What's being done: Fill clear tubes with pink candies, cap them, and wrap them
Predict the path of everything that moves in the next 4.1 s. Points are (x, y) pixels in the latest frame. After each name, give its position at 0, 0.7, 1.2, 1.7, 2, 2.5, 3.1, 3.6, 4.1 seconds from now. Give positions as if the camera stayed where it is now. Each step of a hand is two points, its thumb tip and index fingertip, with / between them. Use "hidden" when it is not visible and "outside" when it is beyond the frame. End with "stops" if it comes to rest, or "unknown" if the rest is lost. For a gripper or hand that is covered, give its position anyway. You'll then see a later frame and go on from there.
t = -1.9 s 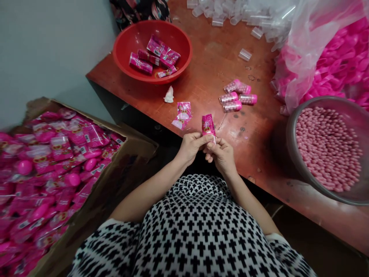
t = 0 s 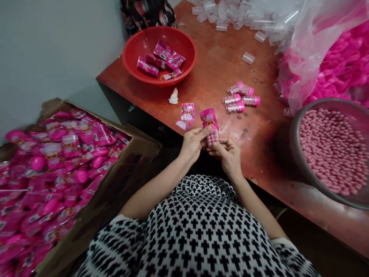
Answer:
pink-capped candy tube: (212, 137) (213, 136) (68, 133) hidden hidden hidden hidden hidden hidden
pink printed wrapper sleeve: (209, 119) (211, 129) (55, 130) hidden hidden hidden hidden hidden hidden
pink-capped candy tube: (235, 108) (235, 108) (235, 108) (235, 108) (235, 108) (237, 106) (236, 115) (217, 136) (217, 133)
pink printed wrapper sleeve: hidden hidden hidden (188, 111) (196, 110) (204, 125) (201, 120) (203, 121) (210, 115)
left hand: (214, 128)/(210, 133) (218, 138)/(215, 143) (92, 134)/(117, 123) (189, 114)/(189, 110) (192, 116)/(193, 110) (209, 126)/(205, 129) (201, 122)/(201, 122) (203, 117)/(201, 120) (215, 119)/(210, 122)
right hand: (214, 142)/(216, 142) (216, 142)/(219, 143) (208, 136)/(211, 137) (202, 126)/(205, 132) (198, 112)/(203, 108) (218, 109)/(223, 109) (237, 118)/(241, 115) (214, 139)/(216, 140) (215, 136)/(218, 138)

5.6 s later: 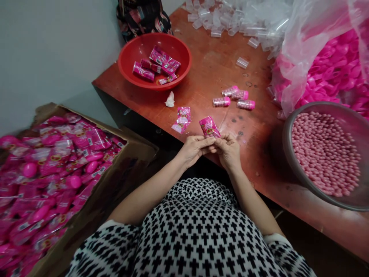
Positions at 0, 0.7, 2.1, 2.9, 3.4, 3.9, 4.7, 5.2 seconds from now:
pink-capped candy tube: (221, 102) (221, 102) (221, 102) (226, 100) (227, 102) (229, 103) (204, 135) (209, 133)
pink printed wrapper sleeve: hidden (183, 115) (180, 117) (182, 122) (181, 122) (183, 123) (195, 120) (205, 115)
left hand: (217, 139)/(216, 142) (185, 119)/(182, 111) (181, 120)/(177, 128) (185, 120)/(181, 126) (182, 122)/(181, 127) (185, 121)/(183, 125) (199, 116)/(196, 122) (211, 124)/(208, 129)
right hand: (213, 140)/(218, 139) (203, 133)/(207, 136) (187, 113)/(191, 108) (215, 101)/(219, 101) (195, 115)/(196, 109) (229, 106)/(232, 104) (206, 139)/(205, 143) (210, 139)/(208, 139)

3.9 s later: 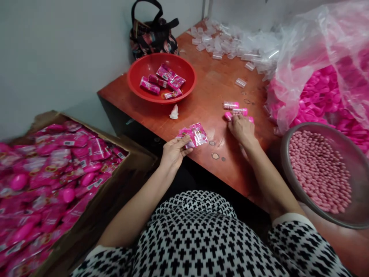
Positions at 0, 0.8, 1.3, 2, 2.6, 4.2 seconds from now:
pink-capped candy tube: (231, 119) (210, 150) (214, 148) (214, 149) (214, 145) hidden
pink printed wrapper sleeve: (188, 137) (200, 135) (211, 131) (211, 130) (210, 136) hidden
left hand: (190, 135)/(188, 139) (205, 132)/(201, 137) (217, 140)/(213, 144) (220, 141)/(215, 147) (219, 146)/(215, 148) (186, 139)/(186, 133)
right hand: (231, 121)/(233, 120) (211, 154)/(208, 156) (214, 153)/(212, 153) (216, 150)/(210, 152) (217, 151)/(218, 148) unknown

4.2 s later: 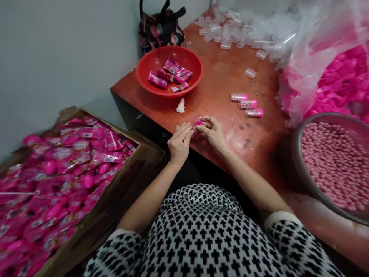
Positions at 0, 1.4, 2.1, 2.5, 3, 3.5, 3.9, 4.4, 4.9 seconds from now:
pink-capped candy tube: (254, 113) (254, 125) (220, 143) (224, 141) (225, 142) (226, 142) (224, 142) (222, 143) (216, 142)
pink printed wrapper sleeve: (198, 125) (200, 128) (208, 129) (216, 128) (220, 124) (219, 125) (220, 127) (217, 127) (212, 134)
left hand: (192, 132)/(192, 126) (201, 129)/(200, 133) (215, 128)/(214, 131) (226, 131)/(219, 139) (227, 132)/(221, 137) (230, 134)/(224, 139) (228, 137)/(222, 142) (224, 134)/(221, 139) (220, 144)/(217, 147)

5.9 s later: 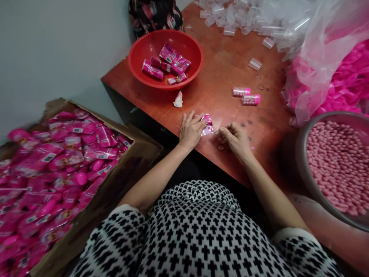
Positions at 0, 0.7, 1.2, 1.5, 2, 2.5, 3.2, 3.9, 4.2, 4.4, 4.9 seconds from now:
pink-capped candy tube: (251, 100) (251, 100) (250, 109) (235, 127) (219, 141) (221, 138) (221, 139) (217, 141) stops
pink printed wrapper sleeve: (205, 124) (211, 126) (205, 124) (202, 125) (211, 126) (218, 122) (220, 122) (216, 124) (219, 125) (218, 126) (214, 126)
left hand: (207, 125)/(210, 123) (214, 129)/(210, 133) (209, 124)/(203, 130) (203, 119)/(201, 125) (216, 122)/(212, 128) (228, 131)/(220, 134) (231, 132)/(223, 136) (225, 131)/(219, 137) (227, 137)/(221, 142) (229, 137)/(221, 140) (225, 135)/(221, 140)
right hand: (220, 127)/(222, 130) (223, 113)/(224, 112) (250, 106)/(255, 104) (236, 125)/(235, 118) (220, 142)/(226, 132) (222, 141)/(232, 127) (222, 139)/(231, 125) (218, 141)/(228, 130) (221, 142)/(228, 131) (219, 144)/(229, 131) (218, 145)/(226, 132)

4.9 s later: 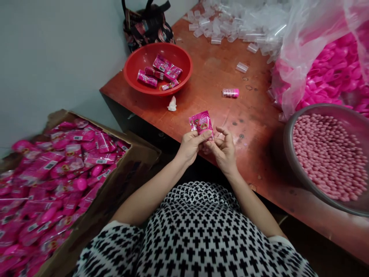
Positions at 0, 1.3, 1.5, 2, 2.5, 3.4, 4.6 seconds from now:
pink-capped candy tube: (208, 138) (213, 136) (212, 137) (211, 140) (207, 137) (201, 144) (204, 140)
pink printed wrapper sleeve: (203, 123) (210, 120) (209, 121) (211, 125) (206, 121) (195, 127) (201, 127)
left hand: (214, 131)/(212, 138) (206, 133)/(205, 130) (205, 133)/(206, 131) (202, 136)/(205, 139) (200, 132)/(202, 135) (206, 133)/(208, 136) (195, 135)/(200, 138)
right hand: (209, 142)/(217, 130) (209, 141)/(215, 131) (206, 143)/(214, 132) (205, 145)/(211, 140) (205, 141)/(206, 137) (200, 150)/(200, 147) (206, 147)/(212, 141)

